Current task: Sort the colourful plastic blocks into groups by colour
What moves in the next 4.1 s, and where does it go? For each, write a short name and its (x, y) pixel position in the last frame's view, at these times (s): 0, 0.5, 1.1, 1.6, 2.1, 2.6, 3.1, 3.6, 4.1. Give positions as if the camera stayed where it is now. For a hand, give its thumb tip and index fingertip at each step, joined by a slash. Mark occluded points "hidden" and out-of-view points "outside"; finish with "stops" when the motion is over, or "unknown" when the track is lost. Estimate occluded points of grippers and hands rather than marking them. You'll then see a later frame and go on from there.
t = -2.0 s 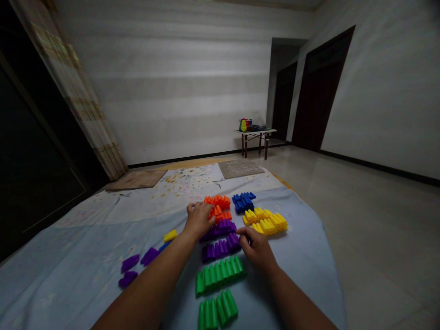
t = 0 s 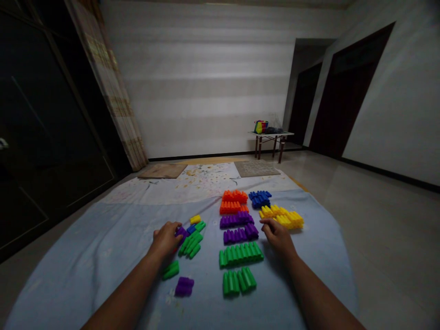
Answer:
purple plastic block: (181, 233) (207, 232) (215, 246) (226, 216) (229, 214) (226, 219) stops
green plastic block: (193, 250) (193, 250) (193, 250) (193, 250) (193, 250) (193, 250) (193, 250) (208, 264) (209, 263)
left hand: (180, 235)/(183, 226) (203, 238)/(205, 234) (216, 255)/(213, 244) (223, 222)/(225, 213) (229, 219)/(231, 213) (191, 222)/(190, 227) (191, 241)/(191, 234) (203, 270)/(211, 265) (211, 271)/(211, 258)

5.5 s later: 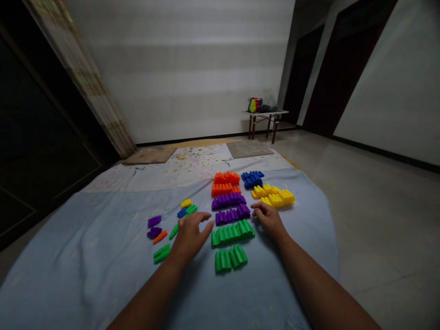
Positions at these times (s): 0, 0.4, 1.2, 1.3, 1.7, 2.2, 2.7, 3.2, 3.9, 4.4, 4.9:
green plastic block: hidden (187, 233) (188, 235) (188, 236) (188, 236) (197, 233) (211, 232) (212, 236) stops
left hand: (213, 223)/(212, 218) (188, 237)/(186, 230) (189, 238)/(186, 231) (188, 239)/(187, 230) (188, 242)/(187, 233) (198, 240)/(196, 227) (210, 239)/(212, 225) (211, 243)/(213, 230) (213, 245)/(214, 226) (194, 223)/(192, 216) (182, 227)/(189, 220)

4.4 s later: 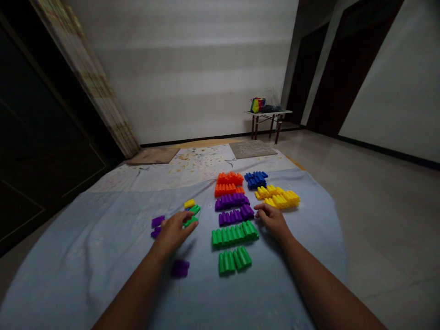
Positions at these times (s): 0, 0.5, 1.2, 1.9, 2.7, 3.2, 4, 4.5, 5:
green plastic block: (191, 221) (193, 223) (195, 224) (222, 228) (232, 230) (227, 233) stops
blue plastic block: (186, 213) (186, 213) (186, 213) (186, 213) (186, 213) hidden hidden (199, 225) (193, 222)
left hand: (197, 223)/(195, 216) (185, 227)/(192, 221) (194, 230)/(195, 221) (221, 238)/(224, 222) (235, 239)/(238, 224) (215, 214)/(214, 208) (196, 212)/(196, 207) (200, 212)/(201, 210) (194, 212)/(193, 211)

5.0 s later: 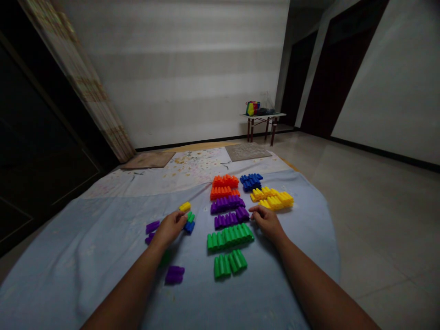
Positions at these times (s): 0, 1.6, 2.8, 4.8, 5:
blue plastic block: (189, 226) (215, 239) (252, 232) (243, 178) (243, 179)
green plastic block: (190, 217) (196, 205) (194, 212) hidden hidden
left hand: (189, 216)/(189, 215) (200, 212)/(197, 211) (196, 216)/(195, 216) unknown
right hand: (254, 214)/(249, 211) (213, 226)/(211, 215) (249, 241)/(250, 226) (248, 179)/(241, 175) (249, 178)/(243, 173)

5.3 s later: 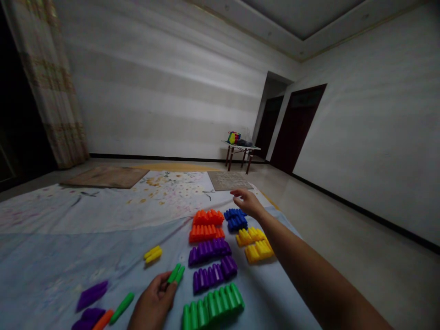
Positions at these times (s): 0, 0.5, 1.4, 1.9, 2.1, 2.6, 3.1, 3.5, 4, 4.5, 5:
green plastic block: (177, 274) (176, 274) (173, 288) (176, 289) (195, 307) (195, 310) (189, 325) (189, 325) (189, 325) (191, 320) (191, 319)
left hand: (181, 276)/(177, 274) (179, 280)/(176, 277) (174, 300)/(172, 269) (174, 313)/(182, 284) outside/(200, 294) outside/(209, 295) (190, 315)/(192, 280) outside outside (185, 328)/(186, 318) (187, 326)/(189, 313)
right hand: (235, 201)/(230, 196) (240, 255)/(235, 250) (242, 252)/(236, 248) (241, 252)/(236, 248) (241, 253)/(236, 248) (241, 254)/(236, 250) (240, 255)/(236, 251) (239, 256)/(235, 251) stops

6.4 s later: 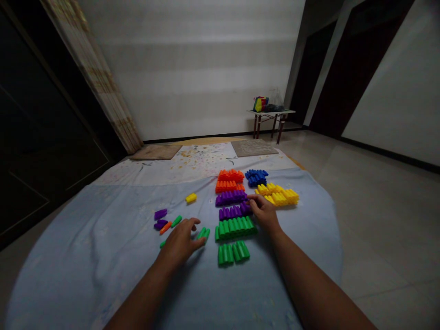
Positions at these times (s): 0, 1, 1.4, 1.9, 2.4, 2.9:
green plastic block: (203, 236) (241, 220) (233, 222) (225, 227) stops
green plastic block: (163, 244) (163, 244) (163, 244) (170, 245) (167, 240) (177, 232)
left hand: (204, 238)/(201, 224) (248, 228)/(246, 214) (241, 226)/(238, 211) (174, 238)/(173, 235) (173, 239)/(176, 229) (180, 237)/(178, 225)

